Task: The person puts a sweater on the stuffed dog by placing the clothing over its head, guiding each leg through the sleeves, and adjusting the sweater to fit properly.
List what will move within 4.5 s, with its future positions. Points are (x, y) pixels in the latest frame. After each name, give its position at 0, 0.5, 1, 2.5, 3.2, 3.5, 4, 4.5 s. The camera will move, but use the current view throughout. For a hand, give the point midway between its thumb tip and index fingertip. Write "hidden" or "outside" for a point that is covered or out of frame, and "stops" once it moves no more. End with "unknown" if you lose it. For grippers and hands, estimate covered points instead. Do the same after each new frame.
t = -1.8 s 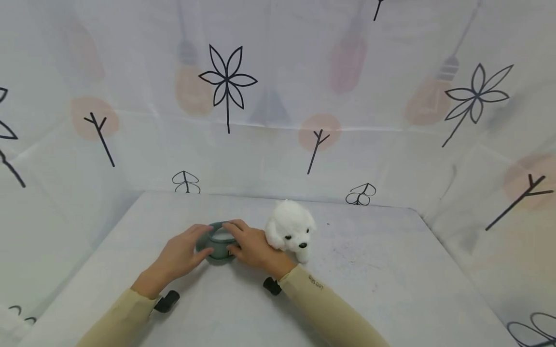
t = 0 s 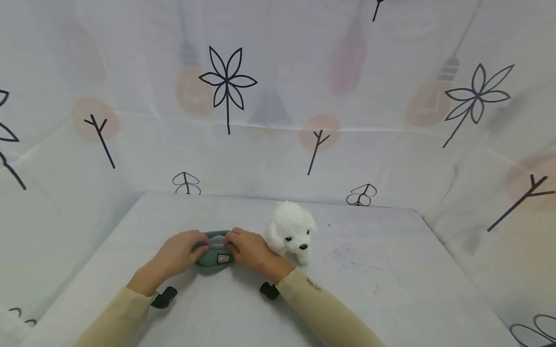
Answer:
small green sweater: (215, 253) (211, 245) (224, 223) (291, 213) (293, 218) (293, 219) (294, 219) (285, 218)
left hand: (215, 248) (211, 242) (221, 223) (292, 214) (297, 220) (296, 232) (291, 228) (278, 228)
right hand: (233, 246) (228, 239) (242, 218) (307, 214) (305, 222) (305, 229) (309, 231) (299, 227)

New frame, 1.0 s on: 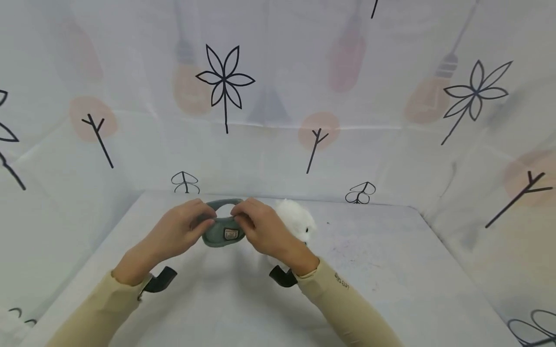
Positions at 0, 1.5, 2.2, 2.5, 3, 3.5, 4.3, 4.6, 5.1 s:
small green sweater: (223, 224) (290, 213) (292, 218) (293, 218) (293, 219) (284, 218) (277, 218) (277, 219) (279, 222)
white stuffed dog: (296, 225) (296, 225) (296, 225) (296, 225) (293, 234) (285, 231) (275, 233) (275, 234) (272, 237)
left hand: (220, 223) (291, 214) (296, 220) (295, 232) (290, 227) (278, 228) (271, 223) (271, 224) (278, 228)
right hand: (241, 218) (306, 214) (304, 221) (304, 228) (308, 230) (299, 226) (296, 224) (295, 226) (294, 229)

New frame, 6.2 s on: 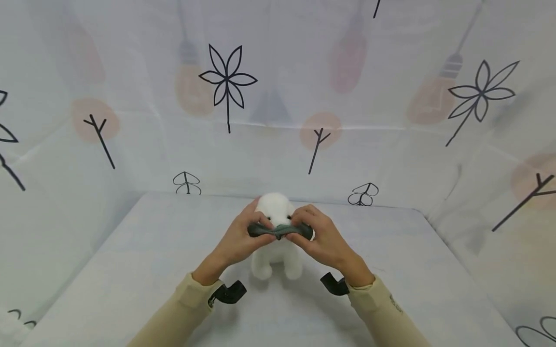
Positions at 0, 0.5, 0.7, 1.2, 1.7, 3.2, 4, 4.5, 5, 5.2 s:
small green sweater: (281, 231) (279, 224) (278, 224) (281, 227) (281, 226) (284, 212) (285, 213) (283, 214) (280, 220) (276, 223)
white stuffed dog: (277, 242) (280, 234) (281, 234) (283, 222) (283, 220) (282, 212) (282, 211) (280, 211) (281, 214) (281, 231)
left hand: (281, 237) (275, 220) stops
right hand: (297, 235) (300, 226) (302, 225) (302, 220) (301, 223) (288, 231) (286, 230) (285, 233) (286, 228) (287, 228)

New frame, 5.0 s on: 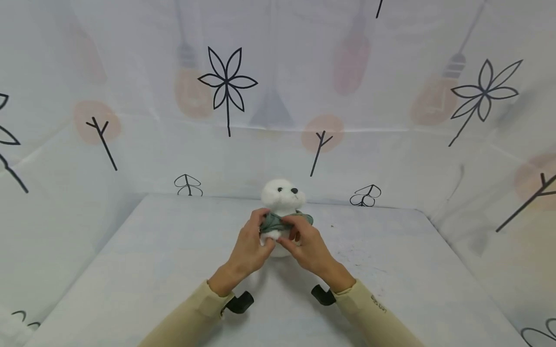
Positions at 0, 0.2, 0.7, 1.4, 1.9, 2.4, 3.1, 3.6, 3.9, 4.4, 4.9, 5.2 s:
small green sweater: (281, 223) (277, 226) (278, 231) (278, 239) (279, 236) (279, 234) (279, 238) (281, 244) (284, 245) (286, 244) (288, 239) (288, 245)
white stuffed dog: (281, 217) (282, 234) (280, 252) (278, 257) (279, 257) (280, 255) (280, 258) (282, 259) (282, 259) (283, 259) (287, 252) (285, 254)
left hand: (276, 225) (278, 225) (281, 229) (281, 241) (282, 237) (280, 232) (281, 234) stops
right hand: (288, 231) (288, 230) (287, 234) (283, 243) (287, 239) (290, 238) (290, 242) (290, 234) (290, 235) (295, 231) (303, 222) (294, 228)

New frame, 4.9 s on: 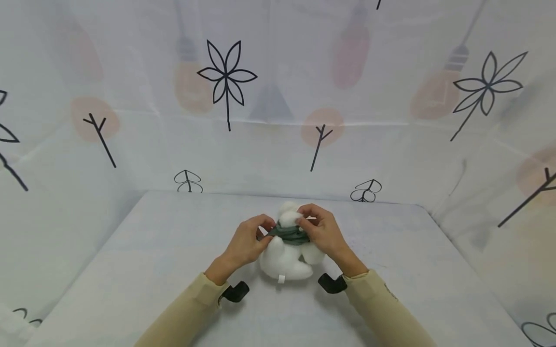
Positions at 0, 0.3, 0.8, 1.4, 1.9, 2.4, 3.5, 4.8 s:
small green sweater: (289, 235) (289, 241) (288, 240) (283, 239) (274, 231) (269, 229) (285, 220) (288, 224)
white stuffed dog: (288, 248) (286, 250) (287, 250) (281, 249) (275, 244) (271, 243) (283, 242) (282, 245)
left hand: (282, 233) (285, 231) (287, 233) (287, 225) (269, 220) (264, 219) (288, 231) (288, 234)
right hand: (304, 218) (295, 224) (293, 227) (288, 227) (290, 230) (291, 234) (300, 221) (292, 224)

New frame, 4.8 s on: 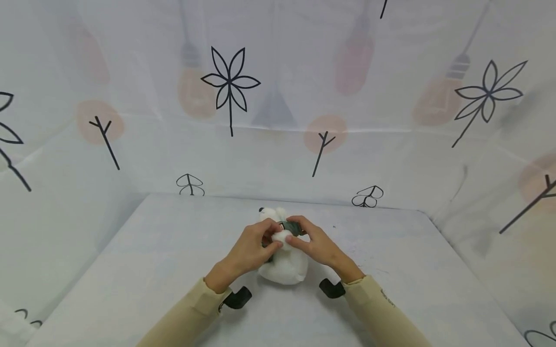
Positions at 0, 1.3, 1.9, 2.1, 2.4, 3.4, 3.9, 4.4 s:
small green sweater: (289, 228) (288, 237) (285, 240) (285, 238) (284, 239) (281, 240) (280, 241) (281, 249)
white stuffed dog: (283, 250) (288, 261) (289, 266) (289, 264) (288, 261) (286, 256) stops
right hand: (294, 229) (289, 235) (292, 239) (292, 237) (291, 239) (292, 241) (299, 231) (295, 235)

